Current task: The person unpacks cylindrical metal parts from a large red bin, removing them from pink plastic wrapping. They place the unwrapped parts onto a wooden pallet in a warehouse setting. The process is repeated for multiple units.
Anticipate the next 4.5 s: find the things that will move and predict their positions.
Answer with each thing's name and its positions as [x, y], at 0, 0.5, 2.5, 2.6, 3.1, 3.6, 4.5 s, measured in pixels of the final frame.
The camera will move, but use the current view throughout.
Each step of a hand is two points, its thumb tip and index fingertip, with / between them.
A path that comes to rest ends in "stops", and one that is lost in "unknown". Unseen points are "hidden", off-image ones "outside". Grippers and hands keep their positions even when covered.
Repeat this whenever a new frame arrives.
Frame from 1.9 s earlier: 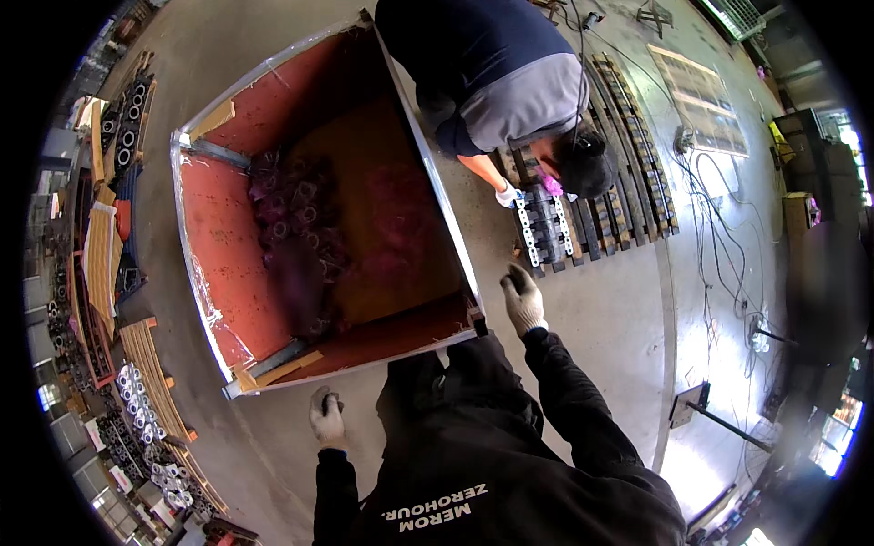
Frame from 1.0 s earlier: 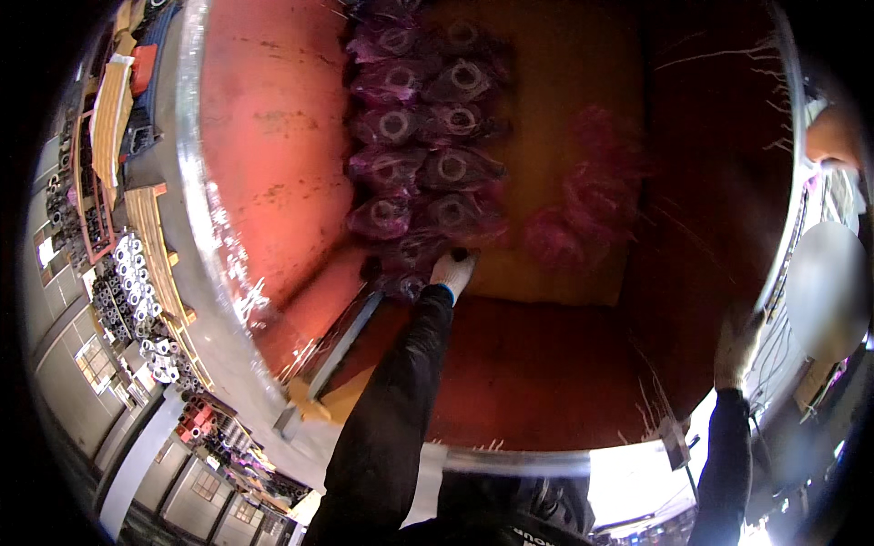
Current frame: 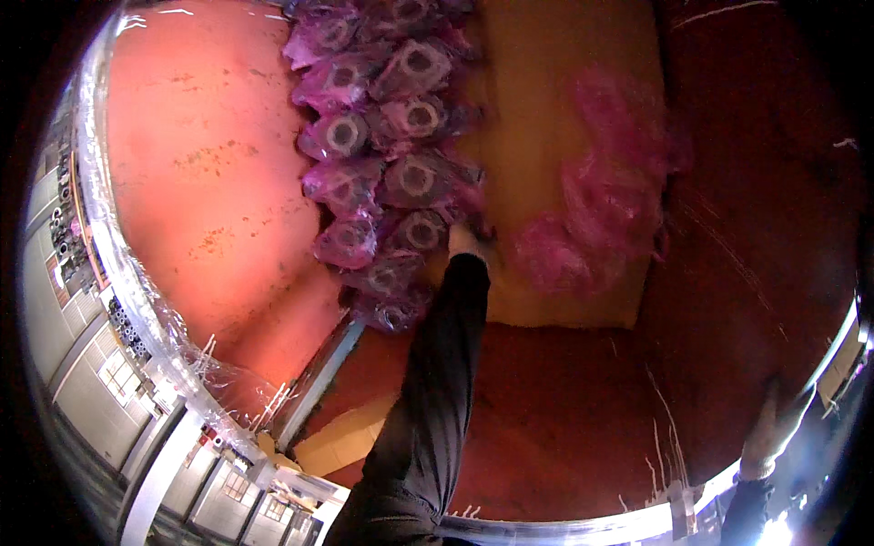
black cylindrical metal part: [421, 232] [467, 261] hidden hidden hidden hidden hidden
pink plastic bag: [426, 232] [475, 265] hidden hidden hidden hidden hidden
left hand: [475, 213]/[480, 210] [491, 281]/[497, 282] unknown
right hand: [783, 383]/[809, 377] [759, 389]/[790, 371] unknown

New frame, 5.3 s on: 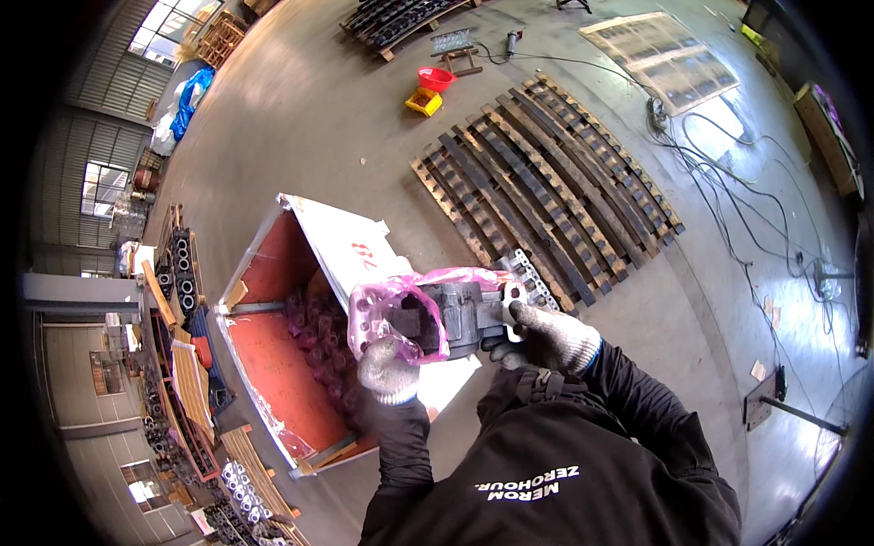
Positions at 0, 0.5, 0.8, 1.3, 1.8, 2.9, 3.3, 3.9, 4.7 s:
black cylindrical metal part: [457, 317] [461, 330] [480, 317] [535, 312] [552, 300] [577, 316] [600, 299] [598, 299] [540, 308]
pink plastic bag: [399, 314] [433, 323] [458, 293] [526, 288] [570, 279] [329, 324] [335, 367] hidden hidden
left hand: [384, 348]/[372, 301] [449, 373]/[411, 319] [446, 364]/[421, 320] [516, 349]/[484, 293] [541, 279]/[541, 272] [294, 370]/[298, 363] [331, 406]/[327, 407] [374, 370]/[365, 362] [508, 339]/[501, 326]
right hand: [516, 303]/[487, 317] [502, 305]/[477, 300] [529, 304]/[519, 286] [575, 294]/[554, 280] [594, 296]/[578, 284] [613, 309]/[584, 296] [607, 315]/[588, 305] [619, 316]/[595, 304] [578, 293]/[572, 286]

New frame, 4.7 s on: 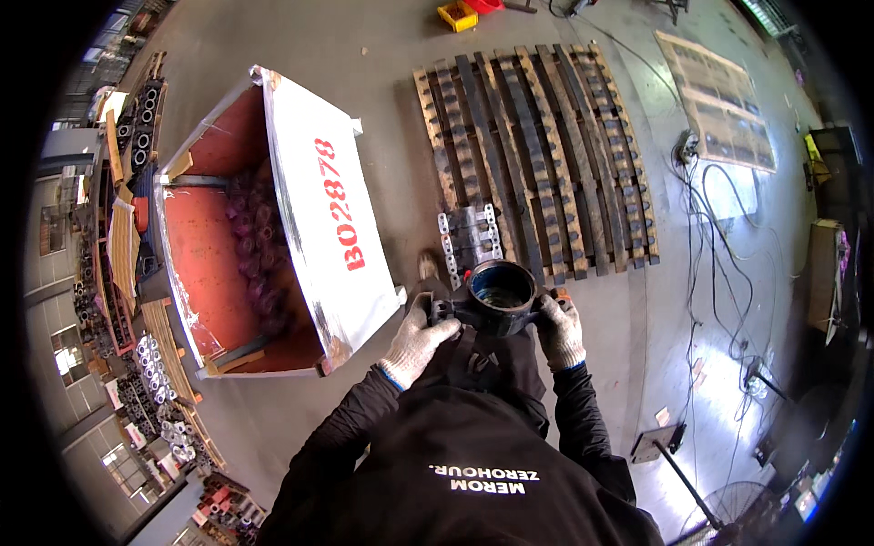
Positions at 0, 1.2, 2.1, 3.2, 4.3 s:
black cylindrical metal part: [498, 299] [459, 189] [462, 201] stops
left hand: [453, 322]/[449, 302] [441, 207]/[438, 210] [444, 222]/[439, 222] [443, 229]/[436, 227] [393, 350]/[380, 337]
right hand: [545, 301]/[540, 287] [489, 194]/[489, 189] [491, 210]/[491, 207] [493, 217]/[494, 214] [567, 402]/[568, 400]

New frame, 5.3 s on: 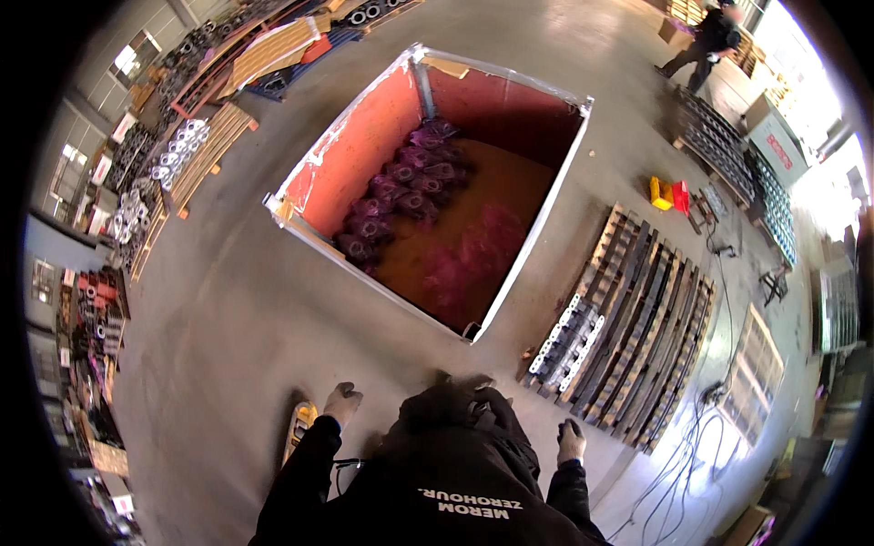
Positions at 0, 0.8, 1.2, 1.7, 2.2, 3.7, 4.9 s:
black cylindrical metal part: [355, 250] [355, 250] [355, 250] [359, 261] [357, 256] [418, 238] [401, 250]
pink plastic bag: [356, 251] [356, 251] [356, 251] [359, 261] [357, 257] [415, 233] [404, 245]
left hand: [361, 395]/[354, 387] [383, 253]/[384, 248] [391, 264]/[387, 275] [383, 267]/[387, 275] [382, 272]/[386, 271] [400, 271]/[398, 254] [392, 235]/[412, 220]
right hand: [569, 421]/[565, 419] [520, 291]/[548, 294] [551, 331]/[576, 337] [564, 331]/[590, 333] [567, 334]/[594, 340] [484, 246]/[471, 240] [484, 272]/[474, 268]

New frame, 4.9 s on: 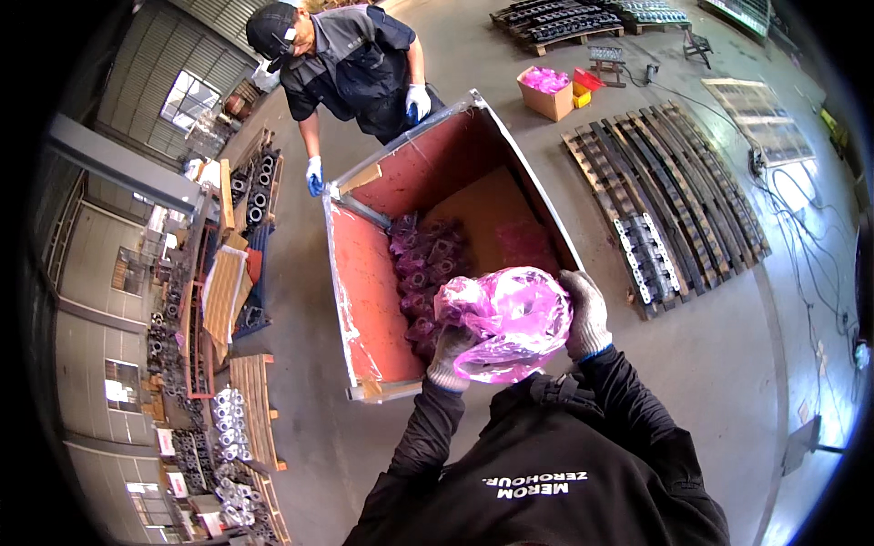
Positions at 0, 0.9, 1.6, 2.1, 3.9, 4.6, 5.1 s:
black cylindrical metal part: [508, 325] [443, 322] [445, 339] [467, 349] [466, 321] [494, 328] [503, 332]
pink plastic bag: [505, 319] [447, 305] [499, 318] [468, 321] [504, 280] [509, 277] [469, 251]
left hand: [483, 325]/[481, 302] [413, 318]/[427, 297] [393, 337]/[412, 301] [411, 338]/[433, 313] [437, 300]/[458, 292] [455, 247]/[459, 254] [433, 266]/[432, 272]
right hand: [568, 277]/[559, 282] [447, 325]/[449, 300] [479, 360]/[460, 348] [515, 323]/[492, 308] [499, 373]/[485, 353] [521, 378]/[516, 351] [526, 383]/[524, 344]

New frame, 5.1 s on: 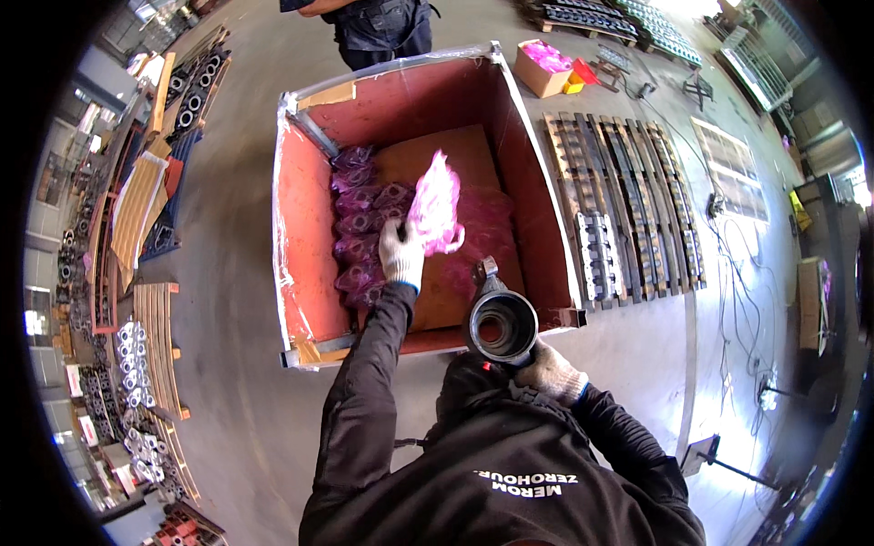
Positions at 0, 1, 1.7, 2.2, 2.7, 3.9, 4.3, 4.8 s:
black cylindrical metal part: [501, 325] [547, 342] [642, 373] [691, 335] [711, 305] [612, 249] [583, 205] [578, 219]
pink plastic bag: [436, 209] [423, 306] [423, 306] hidden hidden hidden hidden hidden
left hand: [407, 223]/[402, 229] [514, 320]/[545, 321] [632, 334]/[653, 349] [686, 284]/[690, 320] [713, 272]/[711, 265] [600, 233]/[589, 240] [573, 204]/[565, 211] [566, 220]/[559, 226]
right hand: [513, 379]/[508, 335] [553, 400]/[565, 361] [682, 327]/[662, 304] [710, 305]/[704, 297] [724, 298]/[714, 283] [632, 251]/[626, 258] [605, 200]/[601, 206] [594, 210]/[592, 214]

